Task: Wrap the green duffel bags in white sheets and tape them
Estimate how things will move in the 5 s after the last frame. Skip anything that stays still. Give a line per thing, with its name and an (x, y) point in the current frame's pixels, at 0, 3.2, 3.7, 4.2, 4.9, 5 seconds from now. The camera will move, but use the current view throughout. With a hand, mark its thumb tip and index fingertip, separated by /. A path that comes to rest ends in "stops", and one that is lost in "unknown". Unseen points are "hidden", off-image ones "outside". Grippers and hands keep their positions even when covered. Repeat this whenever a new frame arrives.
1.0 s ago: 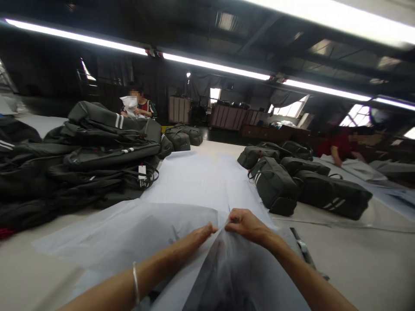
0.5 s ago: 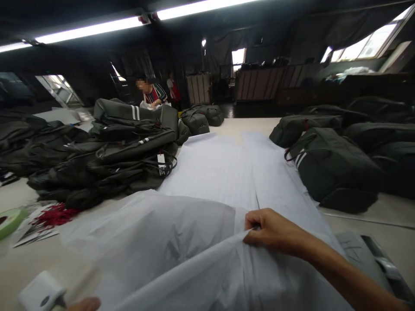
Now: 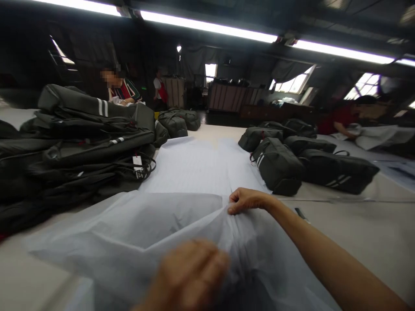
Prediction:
white sheet wrapped around a duffel bag: (185, 246) (215, 261) (213, 273) (209, 271) (197, 257) (197, 257)
left hand: (197, 256)/(211, 240) (241, 232)/(234, 219) (240, 241)/(238, 218) (247, 245)/(240, 220) stops
right hand: (231, 214)/(239, 210) (322, 239)/(316, 242) unknown

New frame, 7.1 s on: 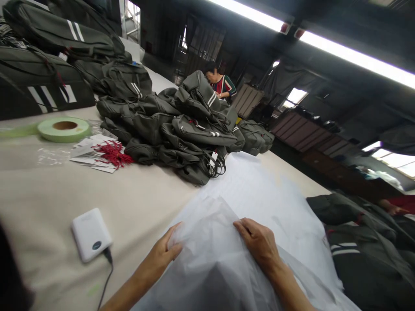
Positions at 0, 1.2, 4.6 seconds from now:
white sheet wrapped around a duffel bag: (214, 263) (250, 273) outside
left hand: (182, 241)/(181, 222) (248, 281)/(252, 254) (251, 250)/(245, 239)
right hand: (237, 223)/(241, 233) (235, 208)/(236, 218) unknown

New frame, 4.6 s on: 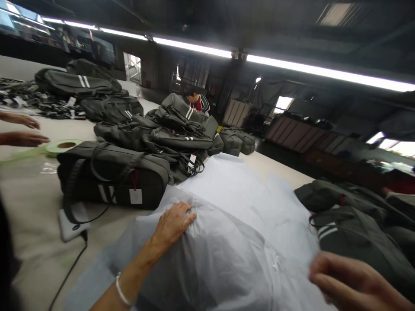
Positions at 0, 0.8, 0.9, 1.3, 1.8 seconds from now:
white sheet wrapped around a duffel bag: (207, 259) (194, 216) (195, 215) (192, 212) (188, 214)
strip of clear tape: hidden (204, 207) (204, 206) (211, 203) (212, 201)
left hand: (193, 213)/(193, 209) (191, 217)/(191, 206) (191, 218)/(191, 206) (192, 217)/(191, 205) (194, 217)/(198, 202)

